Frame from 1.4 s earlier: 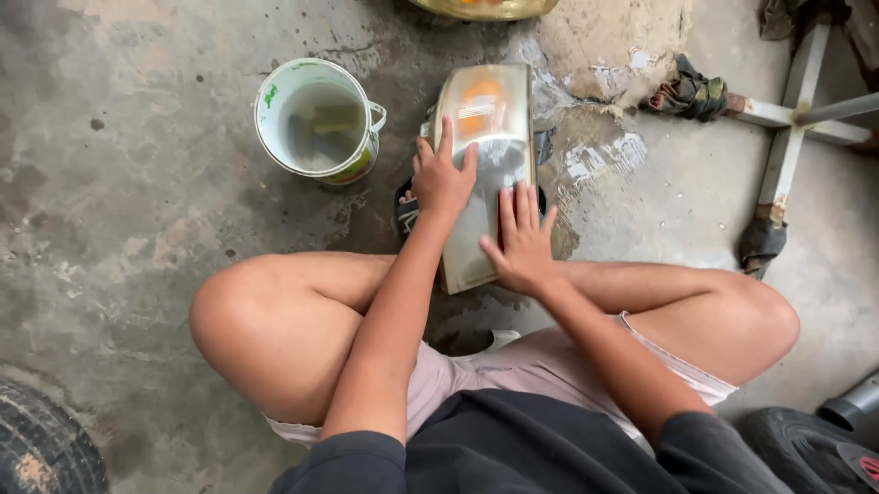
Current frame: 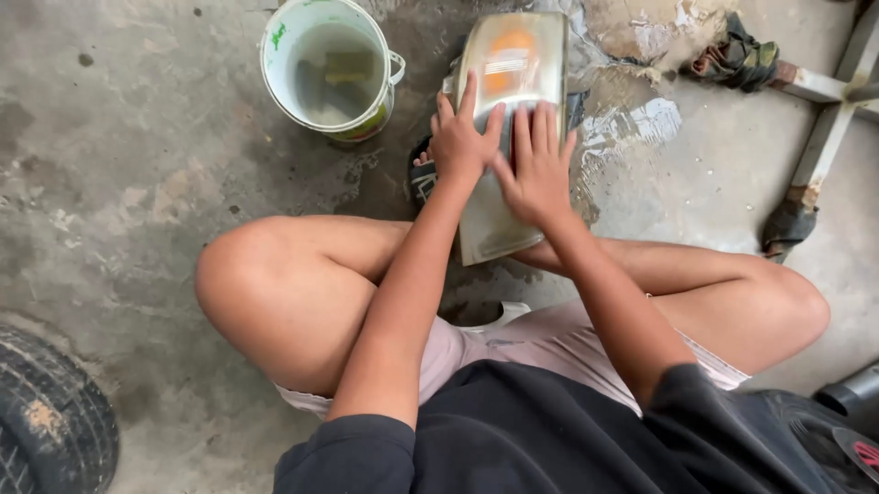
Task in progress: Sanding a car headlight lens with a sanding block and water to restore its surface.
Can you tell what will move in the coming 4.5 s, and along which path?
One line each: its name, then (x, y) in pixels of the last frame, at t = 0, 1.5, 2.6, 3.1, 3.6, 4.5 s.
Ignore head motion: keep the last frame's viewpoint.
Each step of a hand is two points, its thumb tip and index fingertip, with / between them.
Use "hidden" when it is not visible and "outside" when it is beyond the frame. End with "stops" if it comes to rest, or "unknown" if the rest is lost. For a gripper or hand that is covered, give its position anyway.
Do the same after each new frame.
cloudy car headlight: (511, 134) (512, 147) (494, 154) (480, 140) (477, 142) (477, 129)
red sanding block: (533, 136) (478, 138) (473, 152) (468, 152) (464, 121) (502, 196)
left hand: (501, 110)/(472, 72) (437, 82)/(483, 83) (477, 107)/(459, 80) (498, 171)/(494, 125) (488, 142)/(483, 98) (521, 232)/(531, 189)
right hand: (494, 158)/(524, 111) (426, 191)/(460, 113) (510, 90)/(527, 43) (508, 53)/(526, 47) (518, 53)/(529, 50) (541, 42)/(527, 47)

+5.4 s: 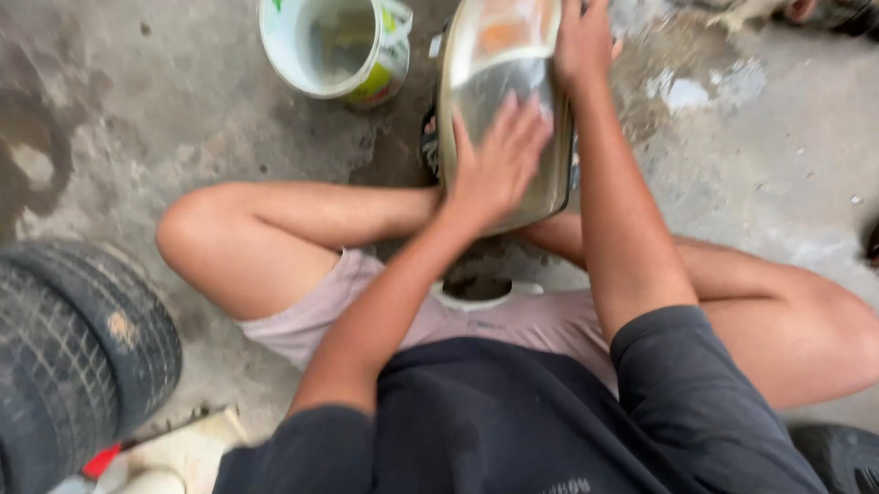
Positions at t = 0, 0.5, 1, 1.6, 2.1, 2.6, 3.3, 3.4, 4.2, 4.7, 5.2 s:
cloudy car headlight: (505, 107) (510, 90) (512, 86) (511, 88) (522, 69) (527, 88) (519, 84) (519, 77) (524, 66) (514, 71) (508, 80)
red sanding block: (522, 132) (545, 166) (522, 130) (477, 175) (477, 181) (476, 146) (480, 133) (480, 137) (481, 96) (493, 187) (508, 141)
left hand: (537, 159)/(548, 117) (554, 198)/(573, 159) (530, 158)/(552, 118) (496, 198)/(494, 155) (503, 206)/(486, 157) (504, 171)/(486, 122) (506, 157)/(491, 107) (511, 164)/(493, 113) (505, 130)/(490, 76) (514, 208)/(512, 160) (529, 168)/(531, 118)

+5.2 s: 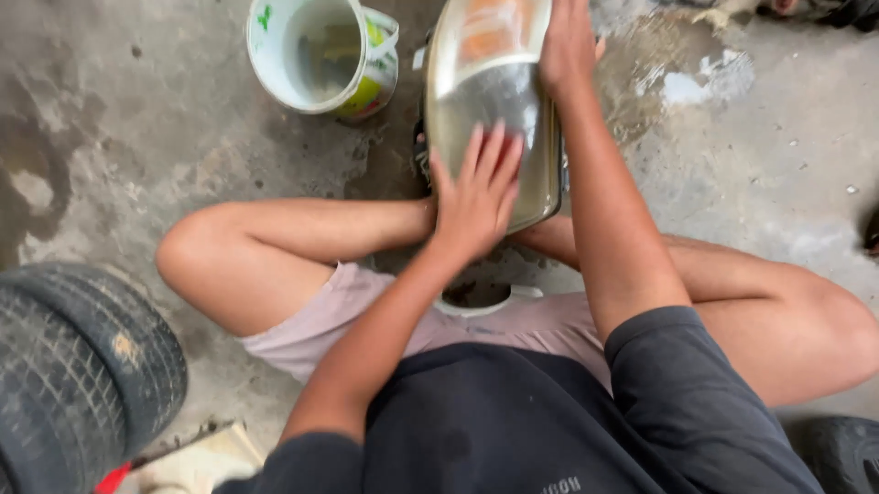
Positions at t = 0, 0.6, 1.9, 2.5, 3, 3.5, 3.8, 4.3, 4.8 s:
red sanding block: (496, 159) (536, 166) (457, 152) (461, 118) (492, 175) (503, 191) (515, 167) (528, 192) (534, 174)
left hand: (519, 184)/(517, 136) (548, 185)/(558, 138) (483, 171)/(472, 123) (490, 147)/(475, 97) (516, 192)/(509, 140) (521, 212)/(521, 164) (533, 190)/(536, 139) (533, 213)/(552, 170) (537, 203)/(562, 164)

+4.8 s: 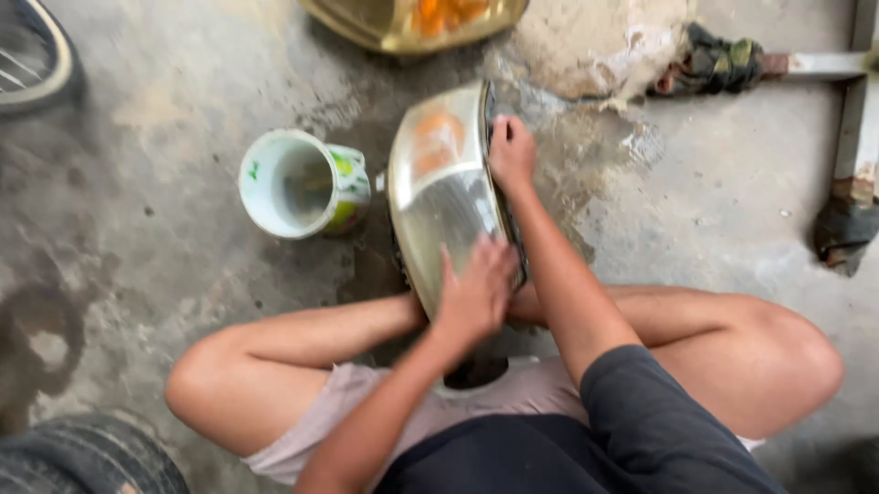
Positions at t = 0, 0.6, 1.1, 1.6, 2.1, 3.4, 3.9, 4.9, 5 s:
red sanding block: (494, 261) (474, 194) (494, 264) (494, 266) (472, 244) (412, 219) (407, 185) (421, 184) (423, 217)
left hand: (502, 285)/(516, 249) (497, 219)/(497, 182) (506, 277)/(515, 242) (500, 282)/(508, 248) (489, 259)/(496, 225) (433, 231)/(422, 194) (432, 200)/(412, 168) (463, 203)/(423, 162) (467, 234)/(427, 187)

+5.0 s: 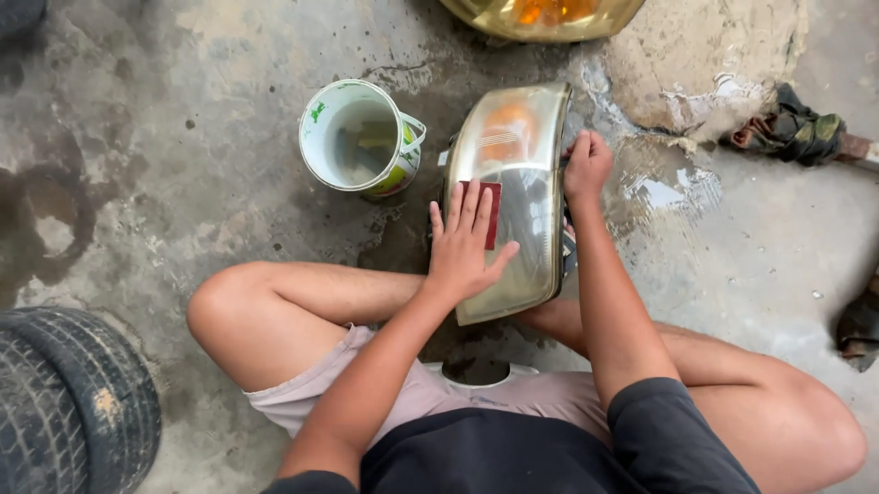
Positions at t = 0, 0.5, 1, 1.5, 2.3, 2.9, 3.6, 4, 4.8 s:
red sanding block: (478, 214) (479, 227) (484, 183) (479, 183) (475, 179) (474, 227) (465, 186) (465, 171) (466, 174)
left hand: (519, 241)/(489, 185) (517, 246)/(491, 194) (523, 216)/(492, 162) (519, 210)/(487, 158) (522, 218)/(482, 160) (522, 261)/(484, 195) (514, 222)/(472, 166) (515, 198)/(467, 147) (521, 202)/(467, 152)

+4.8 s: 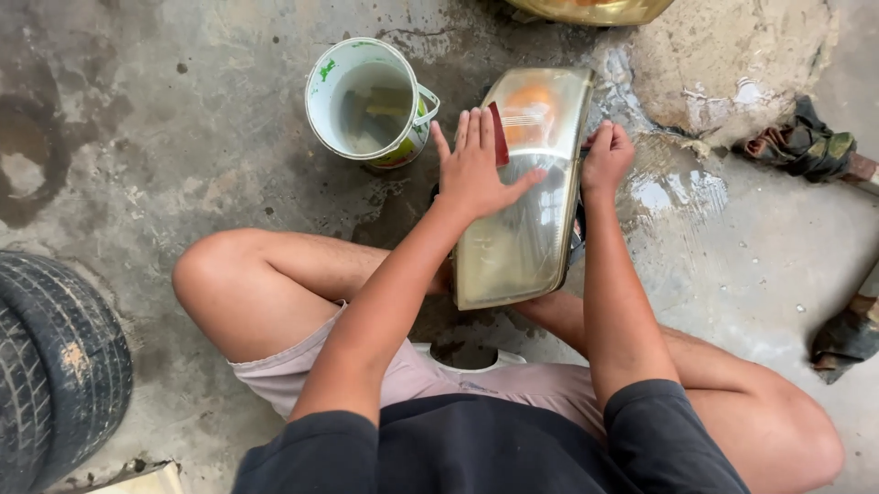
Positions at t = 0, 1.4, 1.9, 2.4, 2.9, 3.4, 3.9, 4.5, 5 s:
red sanding block: (486, 136) (534, 168) (544, 170) (562, 138) (568, 147) (552, 188) (552, 196) (511, 121) (509, 175)
left hand: (542, 176)/(489, 112) (591, 205)/(550, 132) (592, 214)/(558, 141) (604, 197)/(578, 120) (597, 185)/(581, 130) (591, 218)/(576, 155) (587, 247)/(569, 172) (559, 157)/(527, 97) (554, 213)/(520, 147)
right hand: (610, 118)/(592, 136) (611, 111)/(592, 129) (610, 108)/(591, 126) (607, 110)/(588, 128) (608, 109)/(589, 127) (619, 107)/(592, 123) (614, 111)/(589, 125) (615, 107)/(594, 120) (615, 104)/(593, 117)

